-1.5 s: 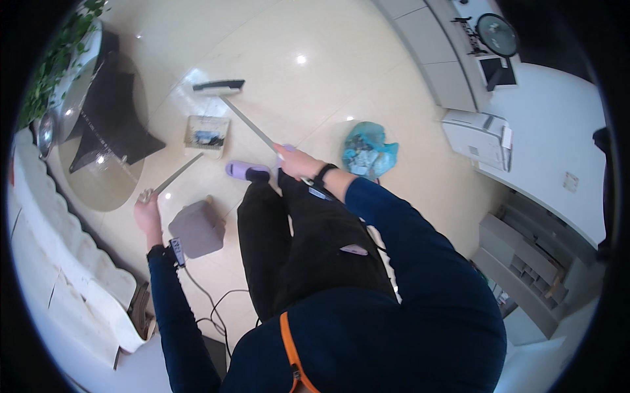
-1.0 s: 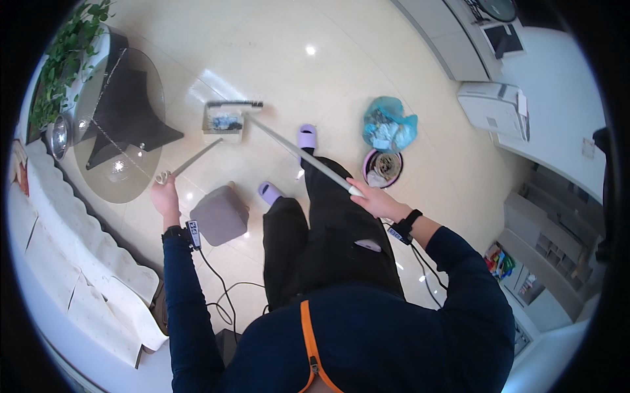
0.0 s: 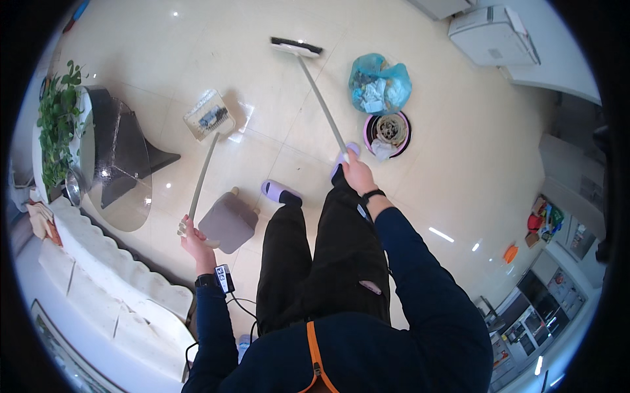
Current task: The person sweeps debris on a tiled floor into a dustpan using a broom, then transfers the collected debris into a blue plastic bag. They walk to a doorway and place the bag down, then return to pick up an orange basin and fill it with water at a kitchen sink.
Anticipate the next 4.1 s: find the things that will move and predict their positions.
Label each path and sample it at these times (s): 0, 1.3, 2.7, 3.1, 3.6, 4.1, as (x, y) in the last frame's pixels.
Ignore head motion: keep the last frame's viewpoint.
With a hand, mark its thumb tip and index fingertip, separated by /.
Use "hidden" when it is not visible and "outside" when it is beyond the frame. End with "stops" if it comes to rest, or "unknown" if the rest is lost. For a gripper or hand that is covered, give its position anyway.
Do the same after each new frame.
broom with grey handle: (304, 69) (290, 66) stops
long-handled beige dustpan: (210, 117) (451, 32) (420, 51) (415, 54) (362, 58) (342, 50)
blue plastic bag: (379, 85) (379, 85) (371, 90) (366, 80) (336, 91) (333, 101)
left hand: (188, 220)/(187, 216) (444, 102)/(432, 90) (364, 70)/(361, 70) (375, 90)/(377, 83) (349, 112)/(346, 100) (328, 103)/(328, 106)
right hand: (344, 164)/(349, 151) (382, 99)/(405, 74) (505, 68)/(506, 79) (488, 37)/(489, 56) (444, 16)/(454, 37) (430, 49)/(436, 51)

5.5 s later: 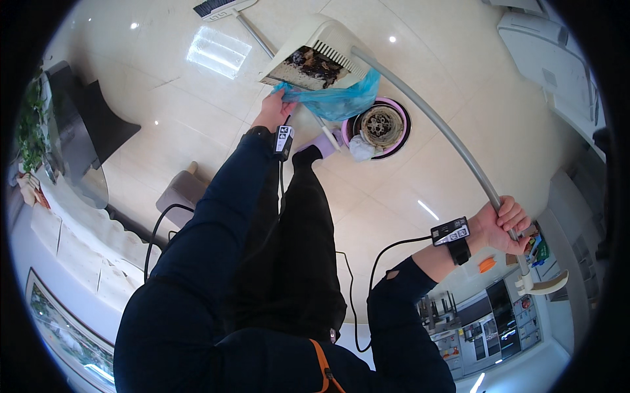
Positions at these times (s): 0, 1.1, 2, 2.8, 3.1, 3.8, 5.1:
long-handled beige dustpan: (315, 57) (329, 58) (325, 61) (323, 69) (333, 56) (373, 51) (424, 85)
blue plastic bag: (337, 98) (337, 103) (333, 102) (331, 104) (329, 101) (328, 90) (360, 75)
left hand: (282, 89)/(289, 89) (291, 93)/(296, 92) (282, 97)/(289, 97) (279, 99)/(287, 98) (279, 98)/(287, 99) (284, 94)/(290, 92) (332, 82)/(338, 73)
right hand: (532, 239)/(518, 232) (513, 292)/(504, 287) (517, 286)/(505, 283) (514, 290)/(502, 287) (507, 296)/(496, 293) (515, 300)/(507, 300) (470, 166)/(468, 168)

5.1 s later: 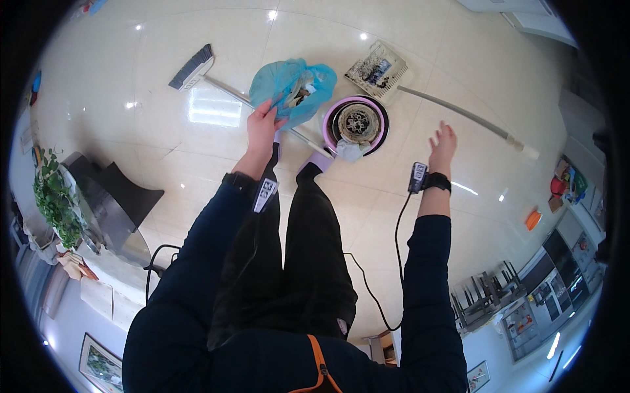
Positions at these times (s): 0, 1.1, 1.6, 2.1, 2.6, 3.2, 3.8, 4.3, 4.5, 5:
blue plastic bag: (293, 91) (351, 212) (458, 311) (483, 316) (521, 288) (570, 253) (593, 192) (607, 182) (611, 177) hidden
left hand: (273, 107)/(278, 97) (185, 145)/(168, 149) (504, 283)/(502, 279) (536, 290)/(531, 289) (546, 277)/(545, 276) (579, 241)/(577, 239) (604, 193)/(604, 196) (609, 177)/(606, 173) unknown
right hand: (441, 121)/(445, 125) (402, 268)/(408, 262) (447, 325)/(450, 318) (463, 322)/(463, 323) (528, 283)/(530, 275) (576, 258)/(577, 253) (579, 211)/(580, 209) unknown

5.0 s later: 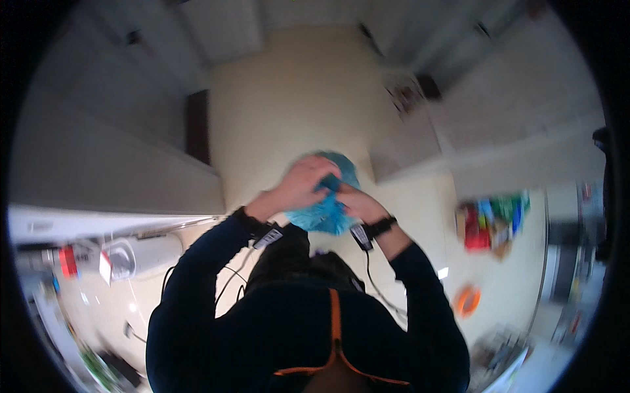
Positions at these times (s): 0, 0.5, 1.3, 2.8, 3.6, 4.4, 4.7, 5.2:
blue plastic bag: (325, 196) (312, 184) (289, 167) (343, 157) (338, 87) (316, 78) (310, 74) (310, 74)
left hand: (325, 188)/(334, 178) (331, 191)/(330, 179) (286, 150)/(282, 146) (337, 128)/(342, 128) (324, 76)/(325, 73) (310, 82)/(308, 83) (299, 86)/(295, 87) (294, 73)/(294, 76)
right hand: (331, 198)/(323, 194) (333, 179)/(334, 182) (307, 152)/(301, 136) (353, 131)/(355, 126) (353, 62)/(354, 65) (370, 74)/(371, 75) (397, 126)/(398, 130) (350, 111)/(347, 118)

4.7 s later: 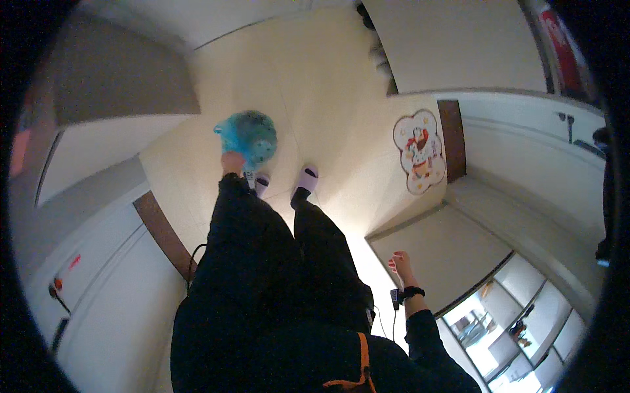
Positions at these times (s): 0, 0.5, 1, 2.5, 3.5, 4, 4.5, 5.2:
orange plastic basin: hidden hidden (437, 306) (437, 306) (437, 306) (437, 306) (434, 302) (461, 322)
left hand: (241, 162)/(236, 163) (225, 138)/(227, 136) (254, 139)/(253, 140) (415, 353)/(413, 351) (460, 313)/(460, 307) (444, 302)/(442, 298) (440, 295)/(439, 291) (470, 314)/(469, 311)
right hand: (392, 254)/(393, 252) (331, 274)/(328, 283) (322, 354)/(326, 349) outside (426, 348)/(425, 346) (429, 316)/(426, 316) (430, 309)/(426, 308) (453, 329)/(451, 328)

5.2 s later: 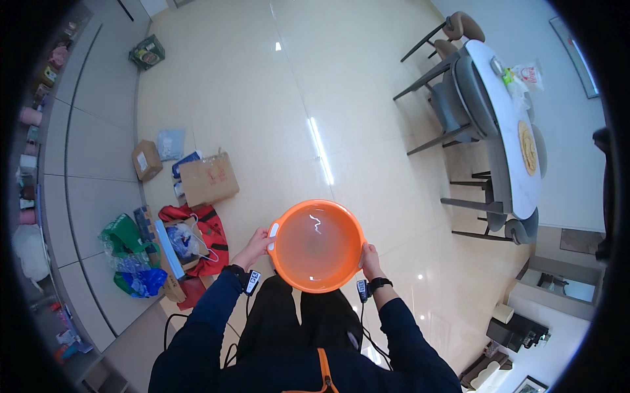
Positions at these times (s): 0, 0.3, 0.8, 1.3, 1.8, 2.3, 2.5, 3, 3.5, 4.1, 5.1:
orange plastic basin: (317, 246) (325, 192) (348, 67) outside outside outside outside outside outside stops
left hand: (276, 236)/(272, 232) (273, 180)/(270, 173) (300, 53)/(297, 53) outside outside outside outside outside outside outside outside
right hand: (365, 242)/(360, 244) (382, 192)/(375, 195) (396, 75)/(391, 79) (394, 4)/(391, 5) outside outside outside outside outside outside outside

